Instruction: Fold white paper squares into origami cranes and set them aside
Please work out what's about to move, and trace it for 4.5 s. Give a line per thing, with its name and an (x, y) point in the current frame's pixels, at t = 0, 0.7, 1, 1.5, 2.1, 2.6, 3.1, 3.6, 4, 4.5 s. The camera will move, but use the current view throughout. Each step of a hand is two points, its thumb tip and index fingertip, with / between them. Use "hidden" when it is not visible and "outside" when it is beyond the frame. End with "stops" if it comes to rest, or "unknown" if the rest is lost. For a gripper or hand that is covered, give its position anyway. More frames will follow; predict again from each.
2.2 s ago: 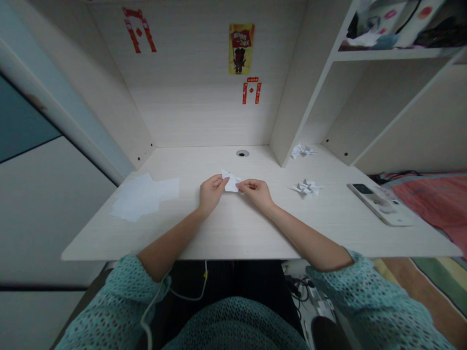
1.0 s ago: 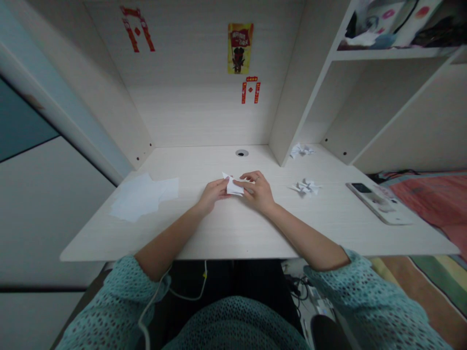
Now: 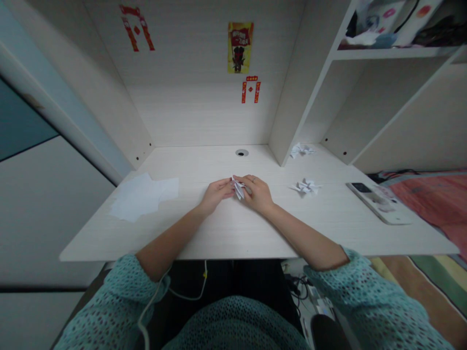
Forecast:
partly folded white origami paper: (238, 189) (238, 188) (235, 186) (232, 183) (230, 184) (229, 185) (230, 187) (229, 178) (232, 180) (235, 180)
left hand: (235, 183)/(237, 180) (235, 184)/(239, 183) (241, 192)/(241, 183) (239, 194)/(236, 180) (233, 189)/(233, 179) (234, 191)/(235, 180) (233, 188)/(237, 183) (230, 184)/(230, 176) (234, 188)/(231, 180) (230, 191)/(234, 173)

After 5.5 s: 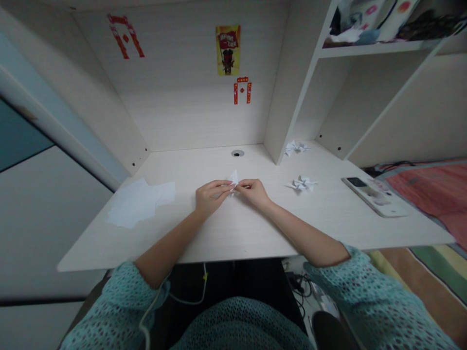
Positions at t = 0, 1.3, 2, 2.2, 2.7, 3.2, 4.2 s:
partly folded white origami paper: (233, 182) (231, 183) (232, 184) (231, 186) (235, 187) (233, 192) (232, 192)
left hand: (233, 192)/(236, 186) (228, 185)/(229, 181) (230, 186)/(230, 184) (228, 184)/(228, 184) (233, 189)/(232, 191) (231, 186)/(231, 189) (229, 186)/(230, 191)
right hand: (235, 187)/(234, 190) (233, 188)/(228, 179) (234, 187)/(235, 184) (234, 185)/(233, 183) (237, 182)/(236, 180) (233, 187)/(233, 185) (232, 188)/(232, 192)

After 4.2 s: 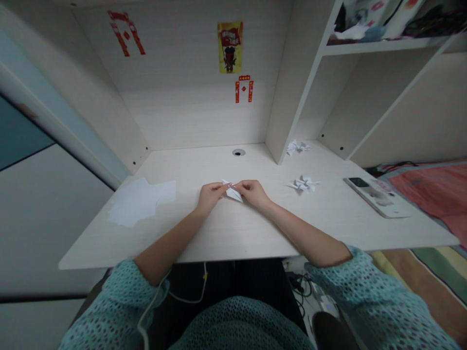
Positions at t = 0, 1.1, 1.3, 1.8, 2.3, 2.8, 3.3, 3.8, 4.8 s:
partly folded white origami paper: (233, 192) (230, 192) (230, 193) (230, 192) (231, 187) (231, 187) (229, 184) (225, 181) (227, 191)
left hand: (230, 185)/(230, 190) (223, 179)/(227, 181) (212, 172)/(216, 173) (232, 185)/(233, 188) (230, 183)/(230, 191) (232, 185)/(231, 191) (228, 181)/(226, 191) (223, 176)/(222, 187) (230, 186)/(226, 192)
right hand: (233, 187)/(233, 192) (229, 194)/(230, 199) (229, 194)/(232, 200) (229, 192)/(240, 200) (228, 194)/(237, 198) (227, 194)/(233, 199) (227, 192)/(229, 199) (228, 189)/(227, 195) (233, 188)/(234, 184)

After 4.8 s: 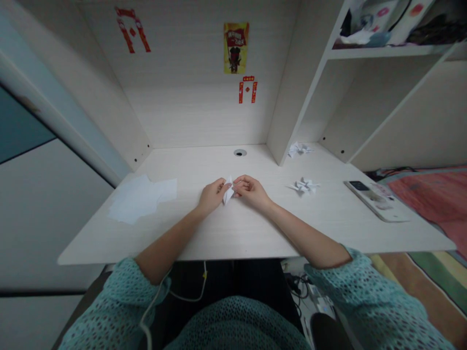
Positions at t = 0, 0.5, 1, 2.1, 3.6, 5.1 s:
partly folded white origami paper: (228, 191) (232, 180) (233, 181) (234, 180) (239, 179) (238, 178)
left hand: (231, 186)/(227, 191) (230, 181)/(230, 173) (230, 182)/(230, 171) (230, 184)/(232, 180) stops
right hand: (234, 188)/(235, 184) (240, 182)/(235, 176) (235, 188)/(232, 178) (239, 183)/(234, 177) stops

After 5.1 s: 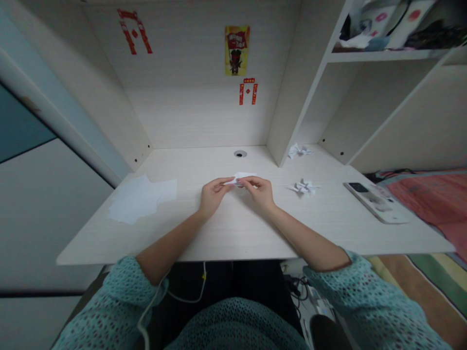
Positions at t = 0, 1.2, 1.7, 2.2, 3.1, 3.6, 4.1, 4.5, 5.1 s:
right hand: (241, 181)/(238, 182) (240, 183)/(238, 178) (240, 181)/(239, 178) (240, 182)/(241, 180) (239, 183)/(253, 186) (240, 182)/(254, 186) (240, 182)/(254, 185) (241, 181)/(255, 185) (246, 177)/(256, 181)

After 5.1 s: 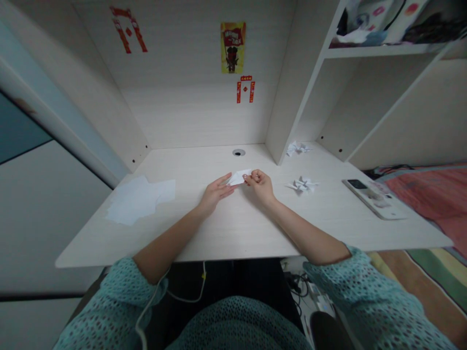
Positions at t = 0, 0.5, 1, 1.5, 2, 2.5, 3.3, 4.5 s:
partly folded white origami paper: (238, 177) (234, 185) (234, 184) (235, 185) (232, 180) (231, 179) stops
left hand: (233, 187)/(232, 174) (237, 190)/(232, 198) (238, 190)/(230, 198) (233, 184)/(231, 187) (229, 182)/(218, 168) (230, 185)/(232, 177) (230, 184)/(232, 182) (229, 181)/(228, 179)
right hand: (245, 176)/(254, 180) (240, 180)/(247, 179) (238, 183)/(245, 179) (237, 184)/(238, 179) (233, 188)/(233, 181) (235, 185)/(232, 181) (236, 185)/(235, 184) (237, 183)/(237, 180)

